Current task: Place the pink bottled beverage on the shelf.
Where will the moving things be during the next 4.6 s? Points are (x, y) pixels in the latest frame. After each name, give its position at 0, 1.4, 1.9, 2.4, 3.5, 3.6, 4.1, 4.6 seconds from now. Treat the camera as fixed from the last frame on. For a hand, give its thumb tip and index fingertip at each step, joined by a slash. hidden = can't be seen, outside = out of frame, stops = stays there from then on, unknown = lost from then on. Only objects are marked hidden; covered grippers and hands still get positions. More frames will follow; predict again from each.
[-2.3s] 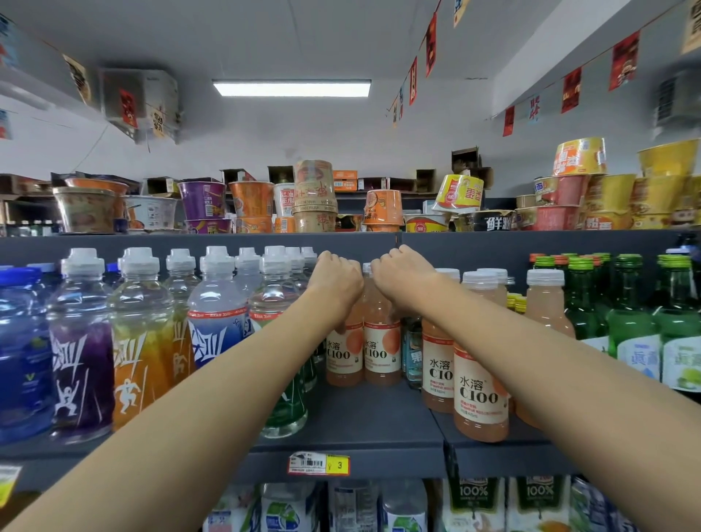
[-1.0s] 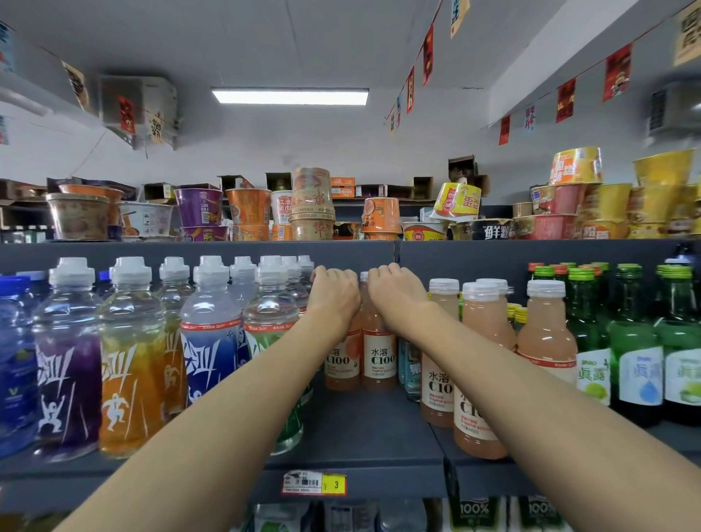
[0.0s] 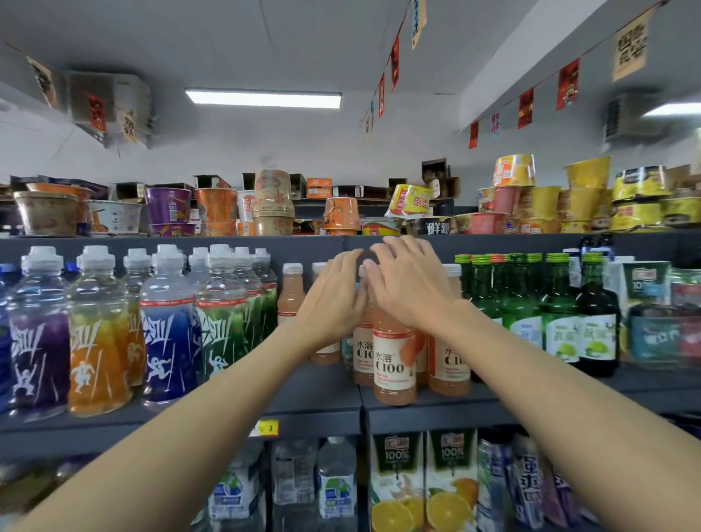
pink C100 drink bottle: (366, 335) (290, 341) (293, 338) (289, 334) (285, 316) stops
pink C100 drink bottle: (394, 343) (330, 343) (328, 337) (323, 330) stops
pink C100 drink bottle: (371, 333) (371, 333) (371, 333) (371, 333) (371, 333) (371, 333) (364, 333) (300, 341)
pink C100 drink bottle: (449, 340) (449, 340) (449, 340) (449, 340) (449, 340) (449, 340) (402, 329) (322, 338)
left hand: (367, 275)/(361, 247) (305, 301)/(295, 266) (299, 338)/(290, 272) (293, 333)/(291, 270) (375, 305)/(365, 247) (387, 313)/(375, 250) (387, 319)/(374, 258) (320, 327)/(308, 258)
right hand: (369, 259)/(377, 252) (308, 280)/(310, 258) (319, 332)/(322, 259) (311, 324)/(318, 265) (395, 291)/(392, 256) (401, 291)/(402, 254) (389, 287)/(399, 260) (324, 289)/(337, 260)

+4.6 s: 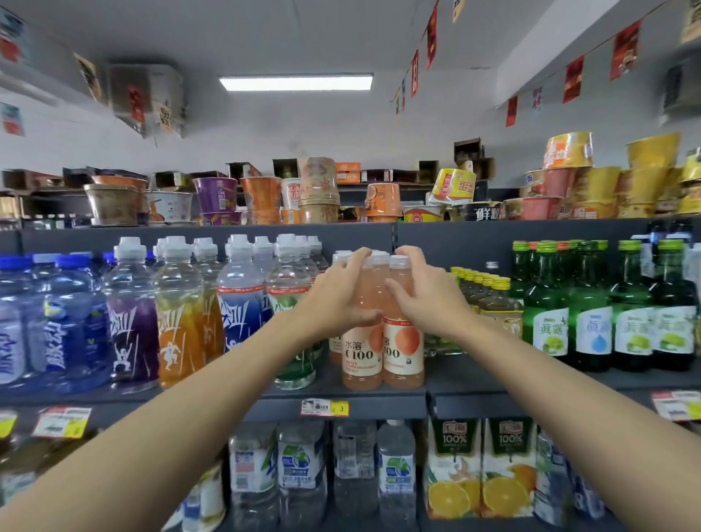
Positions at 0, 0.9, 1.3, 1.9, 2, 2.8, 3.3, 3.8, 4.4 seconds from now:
pink C100 drink bottle: (363, 328) (354, 329) (353, 328) (350, 326) stops
pink C100 drink bottle: (403, 327) (395, 329) (393, 328) (391, 326) stops
left hand: (385, 315)/(371, 247) (370, 391)/(333, 301) (368, 391)/(338, 312) (366, 385)/(333, 314) (366, 385)/(333, 314) (364, 385)/(331, 327) stops
right hand: (387, 277)/(398, 249) (382, 390)/(395, 337) (382, 389)/(397, 336) (380, 385)/(397, 337) (380, 385)/(396, 338) (375, 387)/(391, 340) (383, 388)/(391, 345) stops

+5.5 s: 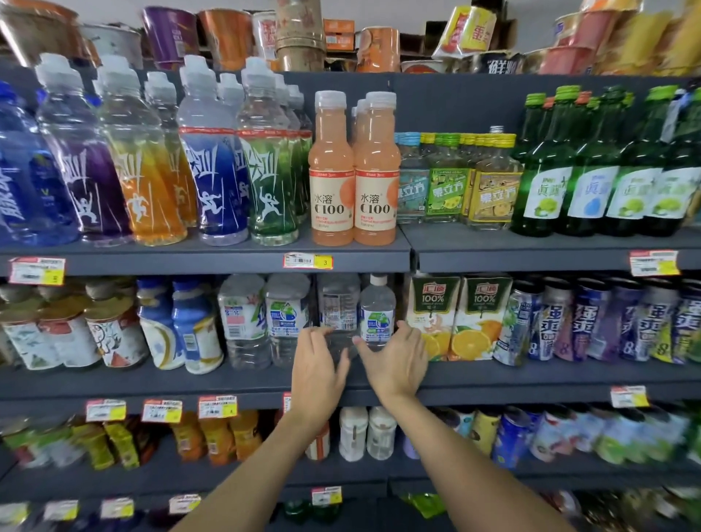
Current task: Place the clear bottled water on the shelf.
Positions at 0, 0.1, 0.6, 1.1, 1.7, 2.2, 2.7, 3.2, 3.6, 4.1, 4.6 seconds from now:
large clear water bottle, blue label: (338, 312) (338, 312) (341, 311) (341, 314) (342, 313) (345, 315) (345, 322) (354, 324) (345, 322) stops
small clear water bottle, blue label: (377, 318) (377, 318) (379, 317) (382, 319) (420, 336) (425, 334) (419, 335) (417, 334) (417, 334) (387, 336) (384, 332)
left hand: (345, 351)/(332, 334) (343, 354)/(330, 336) (353, 355)/(325, 334) (355, 362)/(322, 343) (372, 344)/(318, 341) (365, 353)/(322, 345) (360, 365)/(317, 350) (372, 369)/(335, 342) (374, 364)/(321, 348) (366, 369)/(325, 350) (360, 374)/(321, 349)
right hand: (356, 337)/(398, 329) (357, 337)/(394, 332) (360, 338)/(394, 340) (366, 347)/(395, 348) (402, 372)/(431, 367) (407, 366)/(436, 362) (401, 365)/(432, 359) (401, 364)/(430, 361) (398, 363)/(432, 361) (365, 363)/(404, 361) (364, 369)/(404, 356)

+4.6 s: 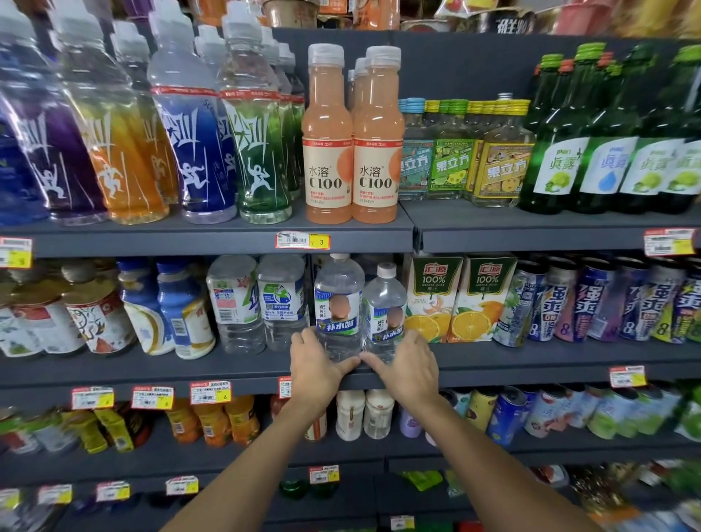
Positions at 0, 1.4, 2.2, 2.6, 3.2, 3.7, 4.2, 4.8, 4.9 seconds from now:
left hand: (358, 358)/(317, 332) (351, 361)/(321, 347) (351, 358)/(321, 344) (351, 358)/(321, 339) (255, 347)/(238, 342) (248, 347)/(219, 337) (238, 348)/(209, 332) (259, 346)/(217, 333) (260, 345)/(213, 330)
right hand: (362, 352)/(404, 339) (377, 358)/(398, 345) (377, 355)/(397, 343) (377, 355)/(398, 343) (331, 363)/(352, 379) (262, 344)/(311, 342) (271, 333)/(319, 331) (270, 336)/(312, 332) (269, 337)/(317, 328)

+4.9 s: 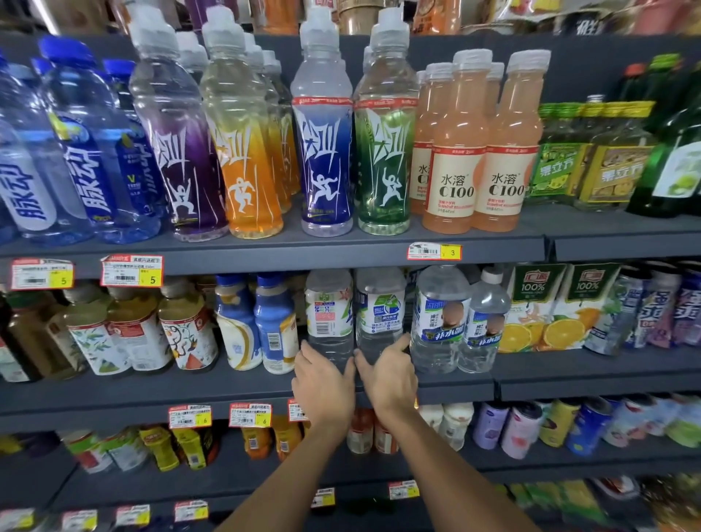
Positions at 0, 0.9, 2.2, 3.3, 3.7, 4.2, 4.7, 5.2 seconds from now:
clear water bottle, green-white label: (330, 317) (325, 325) (319, 328) (324, 329) (330, 326) stops
left hand: (352, 358)/(303, 343) (350, 374)/(304, 347) (342, 374)/(303, 342) (343, 378)/(309, 344) (339, 378)/(321, 331) (345, 369)/(319, 337) (347, 396)/(321, 341) (343, 383)/(318, 332)
right hand: (361, 349)/(407, 339) (366, 365)/(407, 365) (374, 368)/(396, 364) (355, 375)/(404, 360) (373, 377)/(409, 358) (377, 376)/(411, 356) (379, 380)/(411, 361) (379, 377)/(409, 364)

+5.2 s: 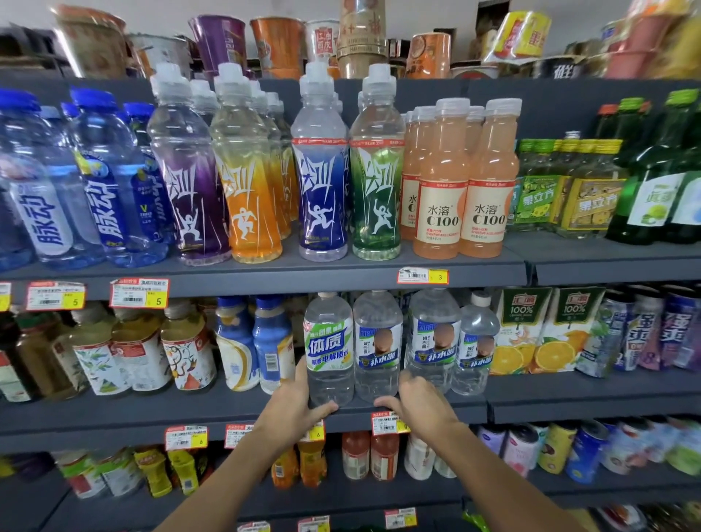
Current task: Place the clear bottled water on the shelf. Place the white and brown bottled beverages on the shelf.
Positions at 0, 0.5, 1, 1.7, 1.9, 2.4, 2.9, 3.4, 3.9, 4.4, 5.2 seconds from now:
left hand: (338, 403)/(315, 353) (339, 399)/(317, 352) (337, 399)/(314, 352) (337, 396)/(312, 356) (337, 396)/(313, 357) (315, 395)/(295, 365) (242, 382)/(225, 369) (248, 372)/(223, 356) (249, 377)/(222, 365) (241, 392)/(219, 380) (242, 391)/(224, 375)
right hand: (374, 397)/(404, 385) (374, 396)/(404, 382) (374, 395)/(405, 383) (375, 394)/(404, 386) (374, 394)/(403, 386) (362, 400)/(393, 400) (269, 394)/(297, 382) (254, 373)/(291, 370) (265, 392)/(286, 388) (270, 391)/(291, 384) (257, 385)/(295, 379)

